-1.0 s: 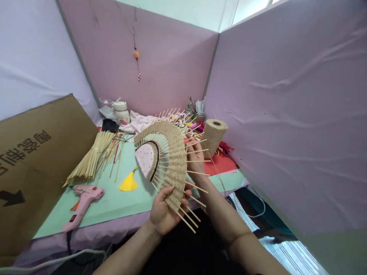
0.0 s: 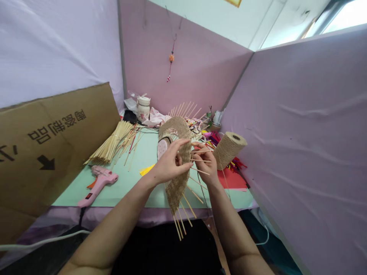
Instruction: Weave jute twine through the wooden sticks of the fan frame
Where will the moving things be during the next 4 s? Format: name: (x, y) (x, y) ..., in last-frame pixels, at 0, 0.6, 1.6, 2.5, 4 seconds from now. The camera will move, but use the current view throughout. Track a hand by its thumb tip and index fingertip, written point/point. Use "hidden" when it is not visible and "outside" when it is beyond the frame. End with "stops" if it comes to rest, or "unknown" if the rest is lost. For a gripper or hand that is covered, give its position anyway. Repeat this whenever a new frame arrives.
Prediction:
woven fan frame with wooden sticks and yellow tassel: (181, 145) (174, 143) stops
jute twine strand: (196, 150) (185, 143) (182, 139) (191, 136) (185, 135)
left hand: (194, 164)/(194, 141) (182, 160)/(181, 147) (184, 145)/(173, 124) (188, 147)/(175, 126) (181, 137)/(174, 133)
right hand: (194, 155)/(196, 158) (184, 152)/(185, 155) (176, 138)/(180, 141) (195, 138)/(193, 139) (182, 132)/(187, 137)

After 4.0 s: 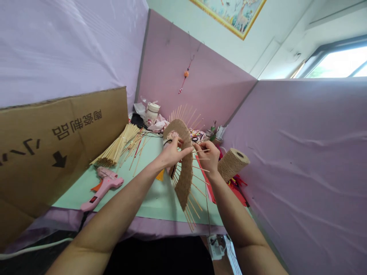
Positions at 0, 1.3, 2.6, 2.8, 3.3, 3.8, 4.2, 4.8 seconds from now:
jute twine strand: (196, 146) (204, 142) (208, 128) (210, 130) (198, 137) (195, 135) (195, 136) (209, 126)
right hand: (194, 143)/(198, 149) (205, 141)/(204, 143) (210, 127)/(207, 131) (212, 129)/(211, 132) (195, 138)/(193, 139) (192, 135)/(193, 138) (191, 138)/(191, 139) (211, 128)/(212, 125)

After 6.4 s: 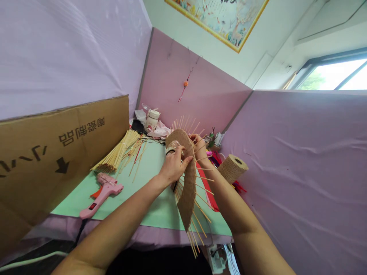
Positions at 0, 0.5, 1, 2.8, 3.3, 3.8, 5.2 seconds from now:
jute twine strand: (192, 138) (191, 137) (200, 132) (191, 139) (192, 139) (193, 139) (191, 134)
left hand: (191, 156)/(187, 148) (189, 159)/(193, 145) (189, 158)/(192, 145) (189, 157)/(186, 145) (191, 145)/(191, 136) (194, 144)/(193, 139) (192, 145)/(190, 135)
right hand: (189, 140)/(188, 139) (186, 139)/(188, 138) (202, 132)/(199, 125) (177, 136)/(176, 136) unknown

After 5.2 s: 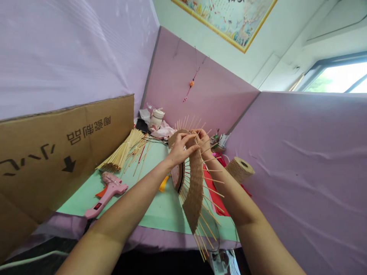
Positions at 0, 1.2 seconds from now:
jute twine strand: (197, 134) (203, 123)
right hand: (192, 131)/(192, 133) (202, 122)/(201, 124)

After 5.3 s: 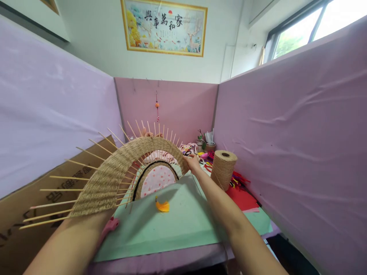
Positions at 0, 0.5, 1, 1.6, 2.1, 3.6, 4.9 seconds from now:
woven fan frame with wooden sticks and yellow tassel: (143, 149) (153, 161) (153, 166) (148, 142) (166, 133) (171, 163) (176, 162)
jute twine strand: (186, 157) (190, 162) (189, 166) (194, 143) (218, 156) (204, 193) (215, 145)
right hand: (180, 155)/(185, 157) (185, 161)/(190, 165) (185, 163)/(189, 167) (192, 141)/(194, 143) (217, 155)/(218, 156) (202, 192)/(209, 188) (213, 141)/(216, 145)

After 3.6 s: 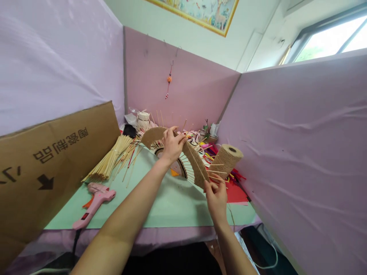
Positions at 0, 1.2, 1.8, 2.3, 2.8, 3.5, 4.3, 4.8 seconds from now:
woven fan frame with wooden sticks and yellow tassel: (178, 145) (182, 146) (183, 144) (184, 145) (183, 144) stops
jute twine strand: (206, 180) (233, 136) (233, 155) (210, 168) (206, 169) (214, 168) (229, 169) (212, 175)
left hand: (185, 138)/(186, 138) (188, 136)/(188, 138) (189, 136)/(188, 138) (189, 137)/(190, 137) (188, 144)/(191, 139) (201, 151)/(198, 148) (202, 151)/(198, 148) (204, 152)/(200, 145)
right hand: (206, 180)/(211, 176) (234, 132)/(234, 136) (233, 156)/(231, 157) (204, 171)/(208, 175) (200, 171)/(203, 176) (213, 170)/(215, 174) (232, 170)/(230, 173) (210, 176)/(217, 182)

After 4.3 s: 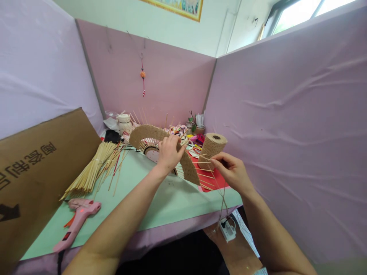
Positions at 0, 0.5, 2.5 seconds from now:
jute twine strand: (210, 159) (198, 167) (194, 166)
right hand: (212, 159)/(212, 162) (196, 169)/(204, 173) (186, 167)/(186, 168)

